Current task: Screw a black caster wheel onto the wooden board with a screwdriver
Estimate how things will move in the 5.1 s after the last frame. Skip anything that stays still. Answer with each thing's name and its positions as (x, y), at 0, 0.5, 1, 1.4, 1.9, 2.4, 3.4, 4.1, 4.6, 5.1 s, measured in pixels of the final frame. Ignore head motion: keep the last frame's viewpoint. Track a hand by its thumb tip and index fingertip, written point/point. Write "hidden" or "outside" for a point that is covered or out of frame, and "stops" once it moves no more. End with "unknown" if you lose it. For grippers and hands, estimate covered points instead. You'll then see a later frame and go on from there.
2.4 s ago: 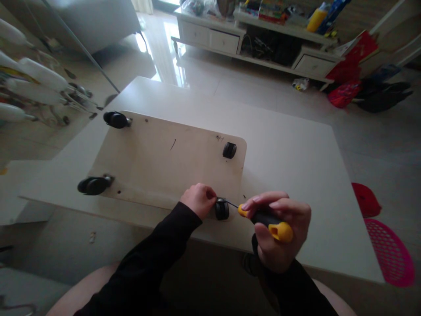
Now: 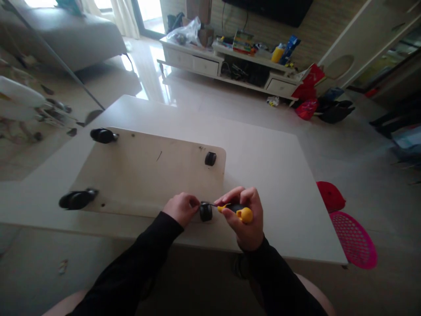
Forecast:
yellow and black screwdriver: (233, 210) (225, 213) (232, 212) (263, 194) (232, 195) (234, 193) (236, 197) (226, 202) (263, 186) (262, 187)
small dark screw: (227, 199) (227, 199) (227, 199) (227, 199) (227, 199) (230, 197) (220, 190) (211, 195) (208, 198) (215, 200)
left hand: (197, 206)/(198, 207) (194, 203)/(195, 206) (194, 203)/(194, 204) (191, 199)/(190, 201) (192, 192)/(190, 194) (187, 191)/(186, 192) (207, 199)/(206, 199) (211, 197)/(211, 200) (206, 199)/(207, 201) (211, 203)/(213, 205)
right hand: (222, 210)/(238, 206) (232, 221)/(214, 210) (225, 220)/(236, 209) (280, 176)/(271, 184) (228, 201)/(229, 200) (230, 197)/(230, 194) (220, 187)/(224, 190) (208, 193)/(213, 195) (282, 165)/(278, 176) (281, 167)/(276, 178)

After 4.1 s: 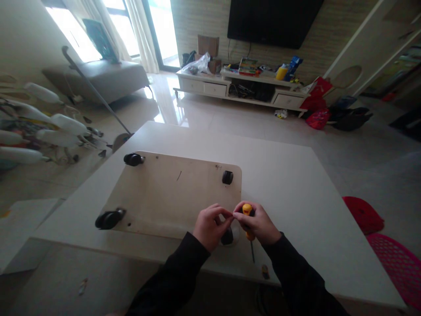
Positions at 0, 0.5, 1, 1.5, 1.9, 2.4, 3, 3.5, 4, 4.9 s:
yellow and black screwdriver: (249, 224) (286, 206) (285, 207) (282, 208) (282, 205) (272, 200) (266, 203) (240, 208) (238, 208) (225, 226)
small dark screw: (234, 216) (230, 220) (239, 221) (236, 223) (234, 222) (225, 216) (211, 225) (193, 236) (193, 237) hidden
left hand: (232, 217)/(232, 221) (226, 220)/(228, 222) (232, 224)/(234, 226) (229, 225)/(231, 228) (226, 223)/(228, 227) (220, 217)/(220, 220) (212, 217)/(212, 211) (203, 209)/(202, 207) (203, 209)/(203, 208) (209, 209)/(209, 210)
right hand: (230, 214)/(234, 215) (304, 184)/(301, 196) (304, 186)/(300, 197) (303, 186)/(297, 198) (310, 191)/(296, 194) (300, 196)/(289, 180) (290, 194)/(282, 181) (254, 205)/(251, 184) (250, 205)/(248, 185) (238, 231)/(228, 206)

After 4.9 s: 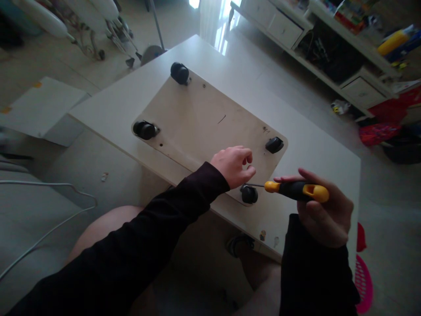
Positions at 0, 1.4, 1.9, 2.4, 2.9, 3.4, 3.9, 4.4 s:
yellow and black screwdriver: (286, 189) (281, 192) (273, 195) (285, 193) (279, 193) (276, 190) (280, 192) (285, 193)
right hand: (308, 200)/(302, 171) (316, 199)/(283, 183) (291, 205)/(288, 193) (327, 203)/(294, 188) (290, 199)/(303, 189) (306, 199)/(286, 187) (323, 206)/(288, 178) (306, 194)/(308, 181)

